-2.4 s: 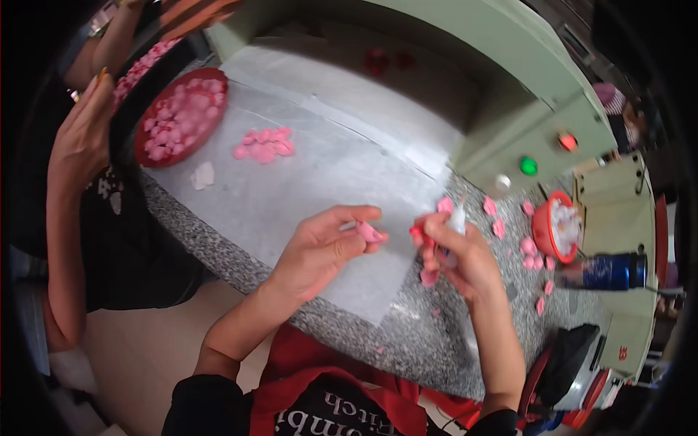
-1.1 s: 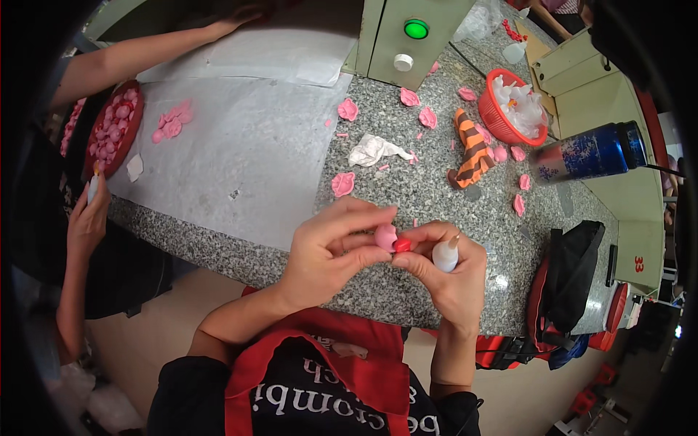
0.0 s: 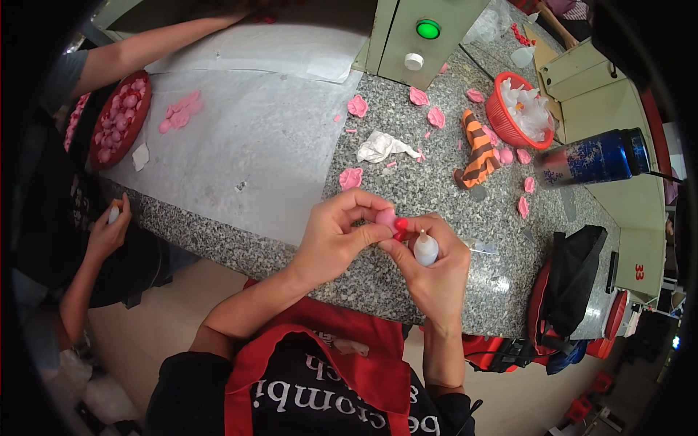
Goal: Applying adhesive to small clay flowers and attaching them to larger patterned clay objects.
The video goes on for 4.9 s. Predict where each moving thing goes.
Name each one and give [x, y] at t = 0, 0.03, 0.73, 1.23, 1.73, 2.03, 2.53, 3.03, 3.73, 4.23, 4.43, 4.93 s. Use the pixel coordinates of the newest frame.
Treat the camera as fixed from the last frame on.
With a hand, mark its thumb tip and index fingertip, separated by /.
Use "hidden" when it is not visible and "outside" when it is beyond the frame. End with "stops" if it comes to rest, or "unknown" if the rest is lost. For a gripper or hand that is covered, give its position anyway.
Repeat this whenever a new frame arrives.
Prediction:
white glue squeeze bottle: [425, 249] [427, 250] [470, 231] [441, 297] [429, 300] [429, 299] [431, 300] [429, 303] [430, 306] [426, 309] stops
pink toy body half shell: [385, 220] [387, 219] [375, 198] [375, 221] [377, 234] [378, 237] [378, 238] [377, 239] [378, 241] [378, 242] [379, 243] [376, 235]
red toy feet piece: [400, 228] [401, 228] [370, 214] [362, 236] [362, 248] [362, 250] [362, 251] [361, 252] [362, 254] [362, 255] [363, 255] [362, 250]
left hand: [385, 229]/[387, 207] [385, 228]/[388, 205] [342, 183]/[375, 177] [338, 200]/[376, 197] [346, 212]/[381, 211] stops
right hand: [386, 241]/[400, 224] [388, 239]/[402, 222] [449, 241]/[466, 209] [425, 296]/[460, 272] [404, 300]/[434, 280] [404, 297]/[434, 279] [405, 297]/[434, 278] [405, 298]/[433, 281] [405, 299]/[434, 286] [400, 303]/[429, 292] [399, 303]/[425, 291] [399, 299]/[426, 285]

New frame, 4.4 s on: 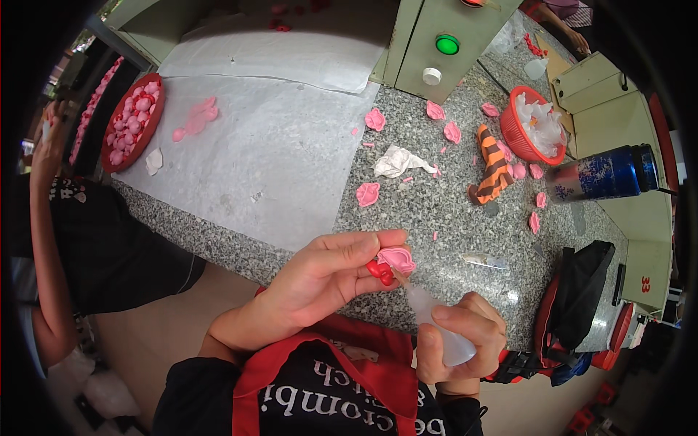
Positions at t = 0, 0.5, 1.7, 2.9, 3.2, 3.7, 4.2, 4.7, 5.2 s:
white glue squeeze bottle: [440, 326] [439, 323] [437, 323] [448, 322] [450, 320] [453, 322] [448, 323] [440, 325] [439, 331]
pink toy body half shell: [397, 259] [394, 252] [391, 251] [386, 247] [384, 246] stops
red toy feet piece: [381, 271] [380, 266] [379, 266] [375, 261] stops
left hand: [367, 236]/[398, 236] [363, 233]/[393, 229] [362, 235]/[391, 227] [360, 235]/[386, 220] [358, 234]/[383, 217] stops
right hand: [415, 320]/[441, 309] [415, 316]/[442, 304] [415, 314]/[441, 301] [434, 311]/[454, 305] [429, 308]/[457, 303] [431, 312]/[461, 305] [429, 312]/[456, 306] [422, 315]/[444, 307] [419, 324]/[442, 312]

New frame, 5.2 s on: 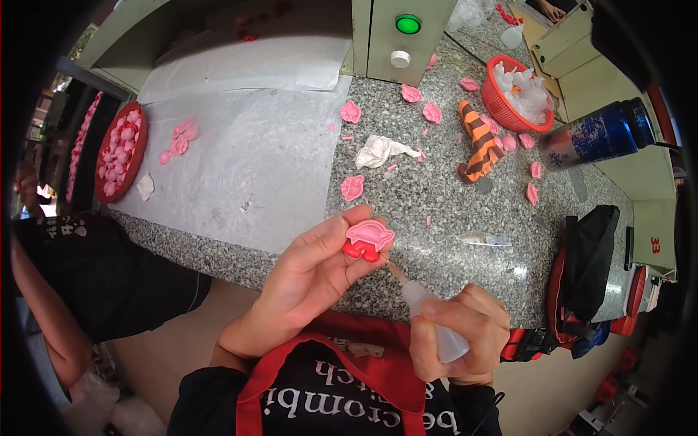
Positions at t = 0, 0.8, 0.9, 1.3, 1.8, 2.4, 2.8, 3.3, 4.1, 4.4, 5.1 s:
white glue squeeze bottle: [434, 320] [421, 324] [420, 324] [477, 261] [536, 208] [448, 241] [435, 287] [431, 295] [428, 318] [440, 279] [444, 288]
pink toy body half shell: [370, 234] [370, 236] [366, 234] [355, 224] [364, 229] [377, 232] [392, 232] [394, 239] hidden hidden hidden
red toy feet piece: [361, 251] [360, 253] [358, 250] [349, 239] [357, 244] [369, 245] [381, 247] [384, 258] [379, 268] hidden hidden
pink toy body half shell: [532, 194] [532, 194] [532, 194] [532, 194] [522, 194] [433, 224] [395, 247] [398, 249] [396, 259] [380, 251] [378, 263]
right hand: [414, 314]/[434, 301] [406, 316]/[423, 308] [404, 316]/[420, 306] [475, 276]/[493, 247] [520, 200]/[522, 201] [440, 238]/[444, 220] [393, 264]/[410, 240] [392, 266]/[412, 247] [399, 276]/[414, 271] [387, 273]/[414, 244] [391, 276]/[400, 261]

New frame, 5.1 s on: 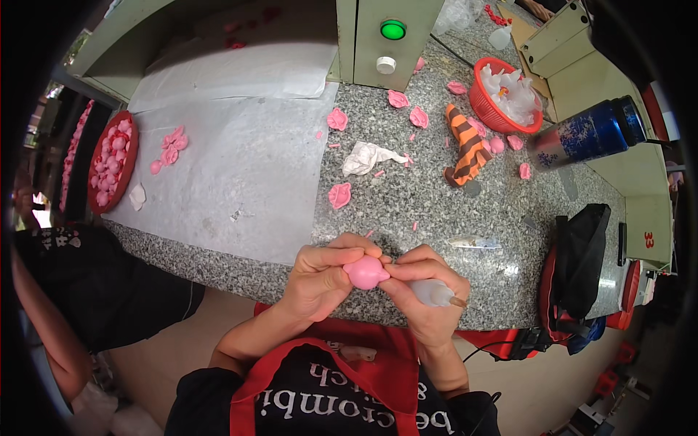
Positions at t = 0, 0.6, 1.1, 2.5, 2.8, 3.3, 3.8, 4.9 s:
white glue squeeze bottle: [433, 293] [423, 294] [426, 292] [426, 242] [431, 243] [423, 240] [424, 232] [448, 263]
pink toy body half shell: hidden hidden hidden [372, 260] [382, 261] [377, 264] [379, 248] [371, 220]
red toy feet piece: hidden hidden hidden [381, 276] [391, 277] [387, 279] [384, 267] [377, 216]
pink toy body half shell: [365, 271] [368, 274] [372, 278] [382, 258] [393, 258] [388, 260] [388, 245] [384, 215]
left hand: [343, 280]/[355, 252] [348, 280]/[363, 261] [351, 281]/[364, 264] [369, 258]/[389, 241] [374, 253]/[396, 241] [373, 260]/[395, 250] [377, 251]/[400, 239] [357, 217]/[381, 205]
right hand: [380, 283]/[388, 268] [369, 291]/[391, 270] [369, 295]/[393, 273] [387, 251]/[390, 230] [403, 260]/[394, 233] [395, 267]/[386, 241] [395, 253]/[388, 228] [402, 249]/[416, 233]

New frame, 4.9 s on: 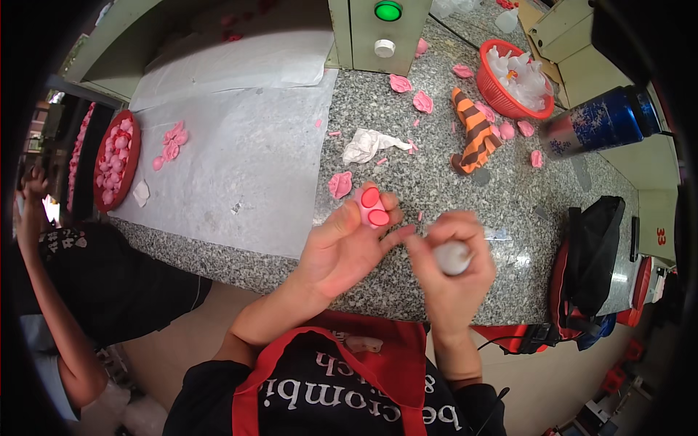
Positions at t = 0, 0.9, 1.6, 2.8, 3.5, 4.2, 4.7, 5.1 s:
white glue squeeze bottle: [452, 257] [416, 261] [459, 237] [435, 243] [438, 253] [424, 240] [417, 243] [397, 214]
pink toy body half shell: [368, 211] [376, 213] [395, 237] [383, 243] [383, 238] [384, 234] [378, 230] [161, 142]
red toy feet piece: [374, 207] [383, 208] [404, 248] [392, 256] [373, 249] [399, 228] [393, 225] [164, 132]
pink toy body half shell: [378, 207] [386, 207] [399, 229] [391, 235] [388, 238] [393, 222] [381, 224] [161, 139]
left hand: [352, 209]/[379, 195] [356, 202]/[381, 191] [384, 231]/[411, 228] [376, 246]/[394, 232] [369, 258]/[379, 216] [382, 250]/[374, 211] [368, 244]/[369, 215] [165, 145]/[163, 139]
right hand: [402, 242]/[417, 224] [385, 231]/[400, 229] [422, 249]/[411, 214] [399, 256]/[388, 227] [393, 260]/[399, 240] [410, 241]/[399, 215] [390, 241]/[387, 208] [359, 217]/[365, 189]

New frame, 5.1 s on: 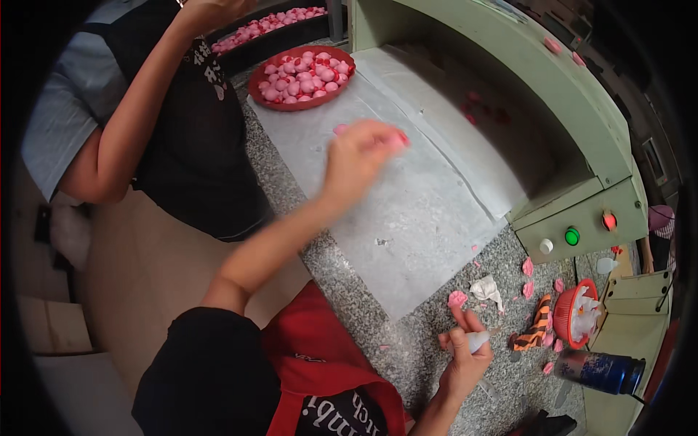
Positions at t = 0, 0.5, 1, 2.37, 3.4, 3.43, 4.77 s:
white glue squeeze bottle: [474, 342] [476, 209] [480, 118] [488, 378] [491, 376] [489, 377] [469, 402]
pink toy body half shell: hidden hidden hidden [462, 351] [470, 334] [471, 333] [459, 345]
red toy feet piece: [471, 119] [471, 119] [469, 120] [490, 359] [474, 348] [475, 348] [468, 349]
left hand: [395, 147]/[396, 141] [381, 143]/[383, 136] [359, 150]/[367, 142] [453, 352]/[477, 345] [463, 325]/[474, 324] [464, 325]/[476, 325] [451, 325]/[469, 329]
right hand: [456, 327]/[467, 311] [458, 203]/[460, 199] [469, 122]/[484, 120] [462, 362]/[473, 350] [472, 361]/[492, 346] [480, 368]/[500, 348] [455, 395]/[482, 392]

